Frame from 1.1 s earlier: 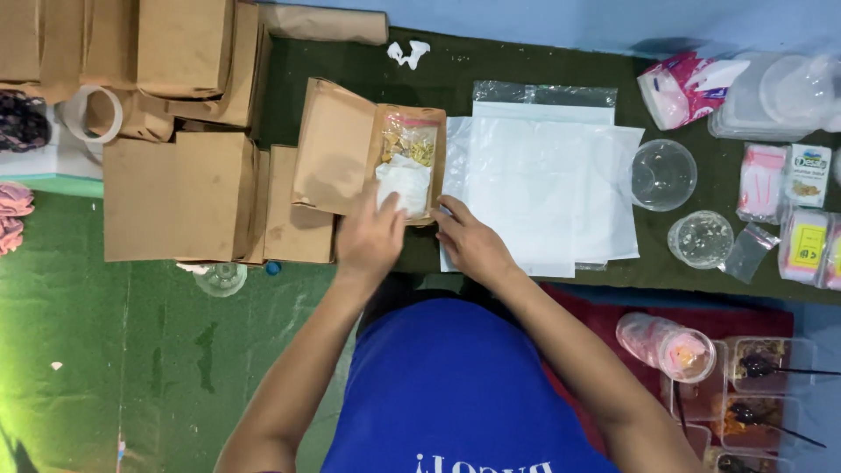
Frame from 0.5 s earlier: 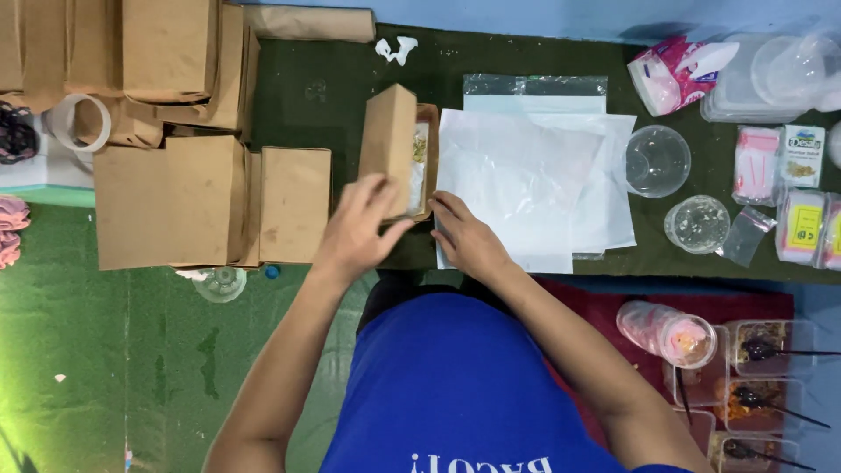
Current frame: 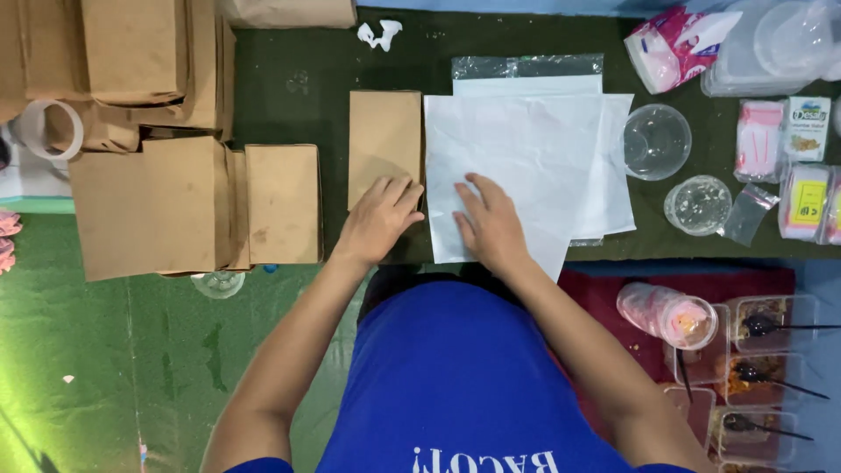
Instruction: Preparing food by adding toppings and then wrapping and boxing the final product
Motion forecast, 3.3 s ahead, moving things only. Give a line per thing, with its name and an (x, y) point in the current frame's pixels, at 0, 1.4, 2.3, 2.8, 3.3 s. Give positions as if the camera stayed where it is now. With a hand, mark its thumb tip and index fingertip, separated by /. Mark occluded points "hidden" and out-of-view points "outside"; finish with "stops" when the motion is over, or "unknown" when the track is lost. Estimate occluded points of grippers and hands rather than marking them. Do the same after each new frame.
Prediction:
white wrapping sheet: (507, 180) (537, 164) (539, 166) (536, 177) (545, 201)
clear round plastic container: (654, 142) (601, 154) (559, 157) (559, 157) hidden
left hand: (421, 215)/(420, 188) (538, 220)/(543, 174) (485, 226)/(460, 237) (427, 196)/(431, 188) (451, 168)/(395, 88)
right hand: (457, 213)/(456, 183) (603, 190)/(596, 176) (567, 202)/(571, 203) (523, 204)/(532, 180) (532, 160)/(591, 84)

